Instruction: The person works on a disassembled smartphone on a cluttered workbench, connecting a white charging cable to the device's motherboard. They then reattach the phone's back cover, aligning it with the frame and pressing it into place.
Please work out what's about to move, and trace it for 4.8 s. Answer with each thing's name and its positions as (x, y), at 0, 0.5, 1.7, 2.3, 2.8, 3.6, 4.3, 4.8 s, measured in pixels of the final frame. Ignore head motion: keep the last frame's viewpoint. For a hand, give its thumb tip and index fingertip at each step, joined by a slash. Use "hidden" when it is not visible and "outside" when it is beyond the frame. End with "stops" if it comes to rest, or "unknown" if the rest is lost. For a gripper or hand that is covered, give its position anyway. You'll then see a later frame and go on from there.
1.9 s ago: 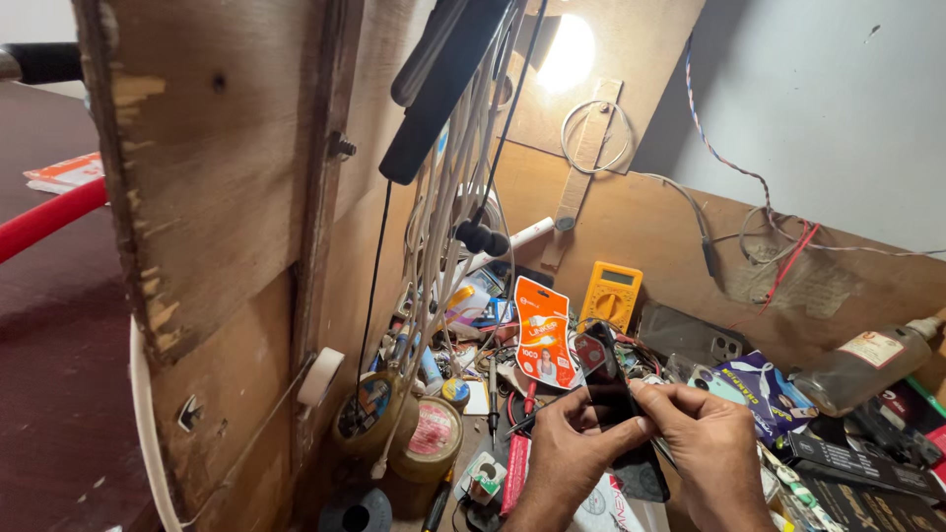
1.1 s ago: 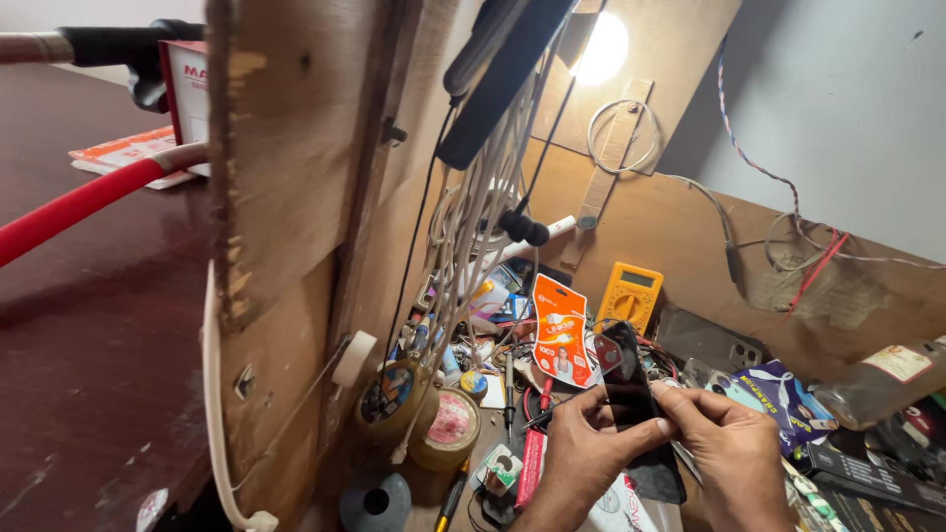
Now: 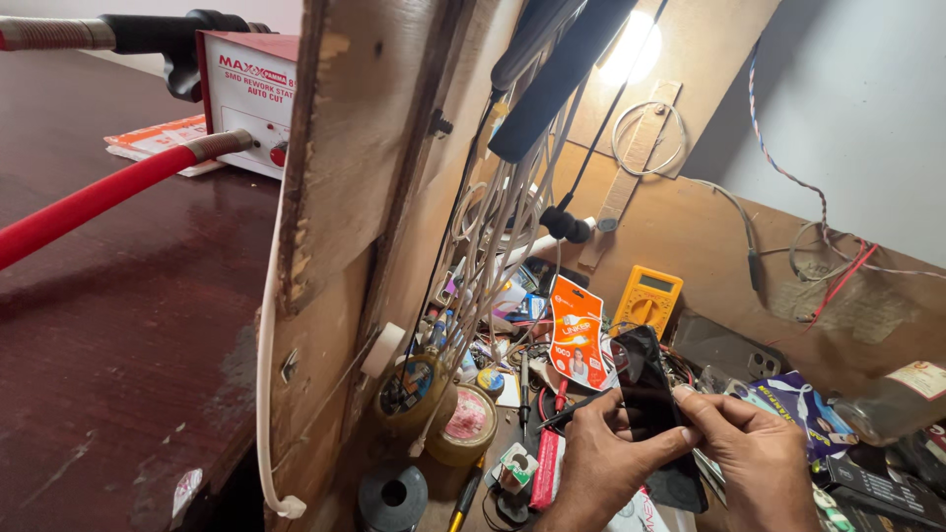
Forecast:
left hand: (688, 436)/(666, 406) (688, 432)/(667, 403) (687, 435)/(670, 405) (685, 434)/(668, 406) (681, 432)/(664, 402) (688, 432)/(660, 410) (585, 368)/(625, 412) (589, 364)/(621, 419)
right hand: (690, 396)/(680, 400) (685, 394)/(678, 398) (686, 400)/(674, 404) (684, 397)/(674, 401) (682, 394)/(671, 398) (722, 423)/(699, 424) (692, 456)/(697, 439) (696, 454)/(699, 441)

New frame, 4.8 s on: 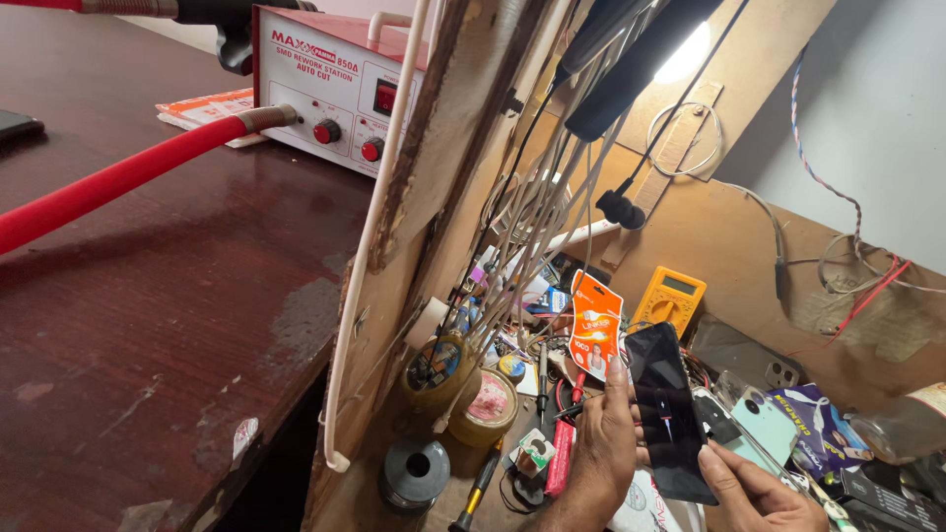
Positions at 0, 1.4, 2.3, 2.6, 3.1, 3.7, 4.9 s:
black smartphone with exposed battery: (668, 414) (667, 415) (667, 413) (668, 413) (670, 412) (654, 409) (644, 425)
left hand: (610, 361)/(639, 419) (613, 361)/(630, 423) (616, 361)/(629, 426) (616, 360)/(632, 425) (615, 362)/(629, 423) (670, 389)/(671, 420) (616, 376)/(677, 402)
right hand: (709, 460)/(712, 447) (707, 463)/(713, 449) (705, 459)/(712, 448) (708, 458)/(714, 446) (706, 458)/(711, 449) (675, 467)/(678, 446) (692, 487)/(672, 473)

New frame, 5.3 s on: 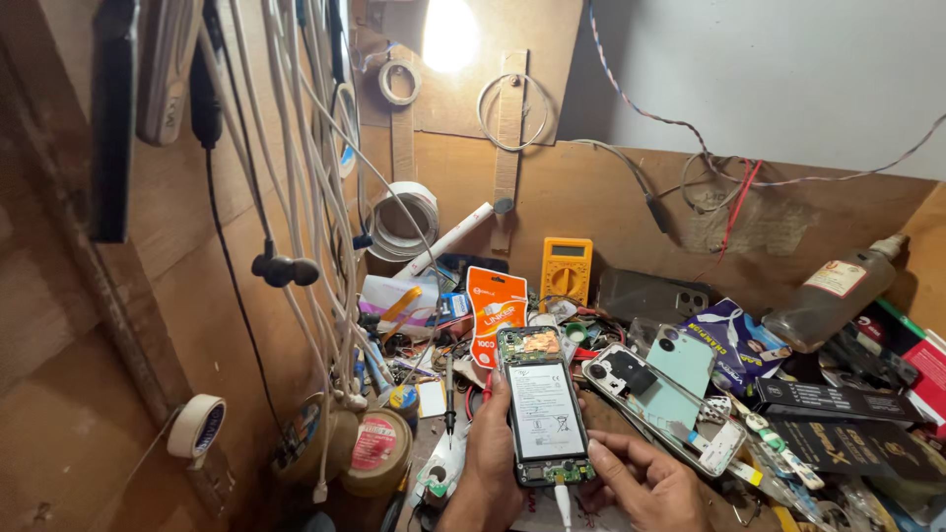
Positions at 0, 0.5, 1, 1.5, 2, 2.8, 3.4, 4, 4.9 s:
black smartphone with exposed battery: (544, 406) (543, 410) (554, 409) (550, 418) (550, 426) (557, 428) stops
silver phone back frame with black patch: (659, 408) (659, 408) (659, 408) (659, 408) (659, 408) (659, 408) (659, 408) (648, 402) (631, 392)
left hand: (496, 371)/(559, 377) (493, 368)/(555, 379) (503, 359)/(556, 384) (506, 357)/(532, 411) (515, 371)/(521, 423) (529, 393)/(536, 449) (523, 423)/(516, 419) (524, 423)/(519, 412) (528, 447)/(517, 421)
right hand: (594, 448)/(584, 436) (592, 455)/(582, 442) (596, 456)/(588, 443) (589, 454)/(584, 449) (581, 463)/(583, 456) (588, 470)/(588, 457) (592, 474)/(591, 460) (663, 444)/(671, 426) (640, 444)/(660, 448)

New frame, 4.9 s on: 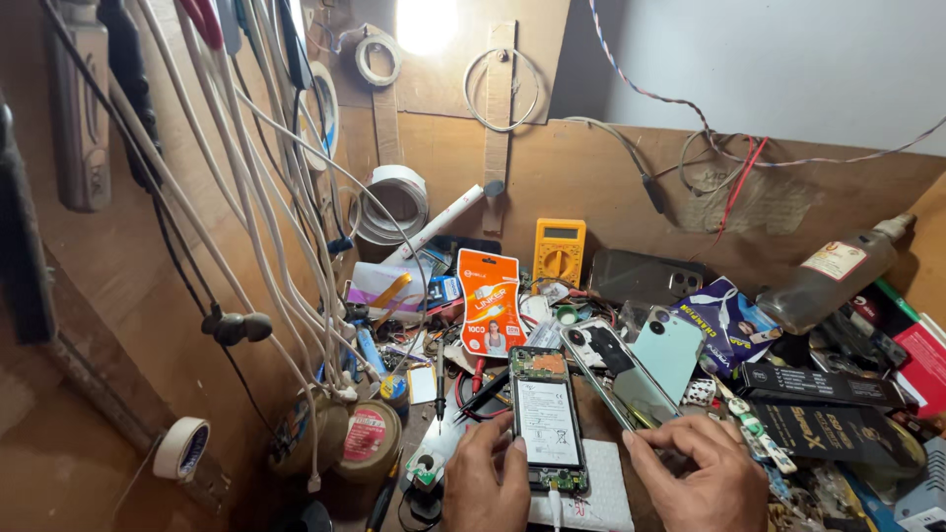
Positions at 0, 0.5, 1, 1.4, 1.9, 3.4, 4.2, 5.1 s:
black smartphone with exposed battery: (547, 420) (545, 420) (542, 417) (548, 418) (552, 410) (523, 398) (526, 392) (506, 330)
white charging cable: (556, 510) (556, 510) (556, 510) (556, 510) (556, 510) (564, 505) (577, 506) (516, 491)
silver phone back frame with black patch: (622, 384) (645, 383) (654, 395) stops
left hand: (516, 440)/(507, 412) (520, 439)/(500, 414) (519, 432)/(500, 433) (526, 437)/(520, 430) (539, 437)/(518, 420) (548, 452)/(532, 424) (554, 445)/(528, 417) (530, 390)/(518, 357)
right hand: (630, 438)/(649, 442) (646, 427)/(660, 424) (568, 428)/(584, 436) (558, 436)/(576, 446) (569, 426)/(574, 429) (561, 483)/(555, 502) (567, 477)/(564, 498) (519, 451)/(518, 462)

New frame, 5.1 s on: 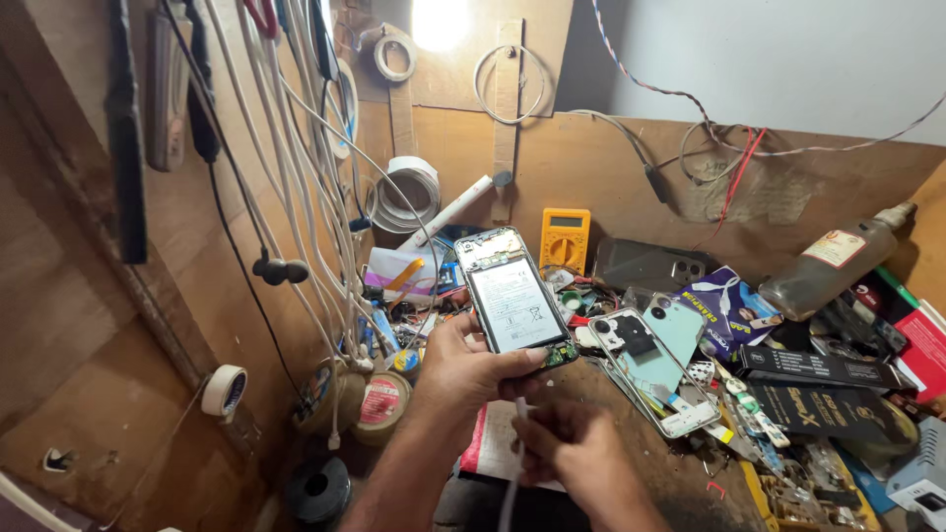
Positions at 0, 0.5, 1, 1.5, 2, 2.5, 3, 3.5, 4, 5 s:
black smartphone with exposed battery: (514, 301) (479, 291) (463, 299) (453, 306) (464, 316) (526, 350) (580, 414) (583, 434) stops
white charging cable: (520, 440) (457, 490) (457, 460) (469, 447) (479, 428) stops
white and red Premium pouch: (510, 446) (510, 446) (510, 446) (510, 446) (510, 446) (572, 458) (604, 490) (594, 461) (589, 458) (581, 456)
left hand: (535, 356)/(525, 328) (504, 348)/(491, 318) (488, 357)/(473, 328) (478, 359)/(463, 327) (488, 367)/(475, 336) (549, 410)/(528, 372) (601, 477)/(573, 427) (598, 465)/(575, 455) (553, 420)/(597, 471) (547, 429)/(529, 425)
right hand: (524, 417)/(523, 428) (470, 340)/(468, 327) (470, 279)/(457, 277) (463, 285)/(445, 294) (530, 339)/(528, 331) (567, 507)/(595, 411) (641, 488)/(656, 432) (634, 476)/(649, 444) (584, 493)/(638, 435) (575, 491)/(636, 437)

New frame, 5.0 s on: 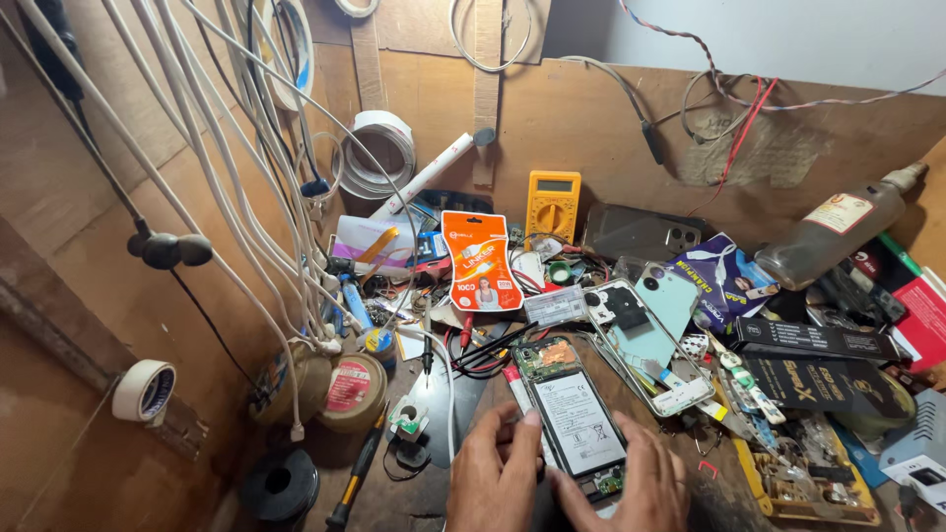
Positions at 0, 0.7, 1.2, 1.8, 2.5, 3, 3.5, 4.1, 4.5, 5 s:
black smartphone with exposed battery: (575, 417) (578, 413) (577, 413) (578, 414) (577, 415) (577, 409) (578, 408) (577, 411) (578, 417) (562, 393)
white and red Premium pouch: (569, 440) (579, 441) (579, 441) (579, 441) (579, 441) (579, 441) (579, 441) (579, 441) (580, 445) (564, 417)
left hand: (532, 412)/(514, 406) (543, 448)/(533, 397) (590, 507)/(552, 398) (591, 505)/(554, 398) (589, 507)/(570, 423) (598, 502)/(616, 468) (602, 501)/(618, 464) (597, 508)/(620, 466) (543, 444)/(542, 406) (523, 418)/(516, 374)
right hand: (563, 474)/(627, 417) (663, 456)/(662, 429) (643, 458)/(650, 448) (640, 453)/(649, 445) (634, 460)/(647, 450) (640, 460)/(648, 450) (636, 458)/(647, 455) (634, 457)/(643, 453) (580, 514)/(636, 416) (555, 478)/(620, 386)

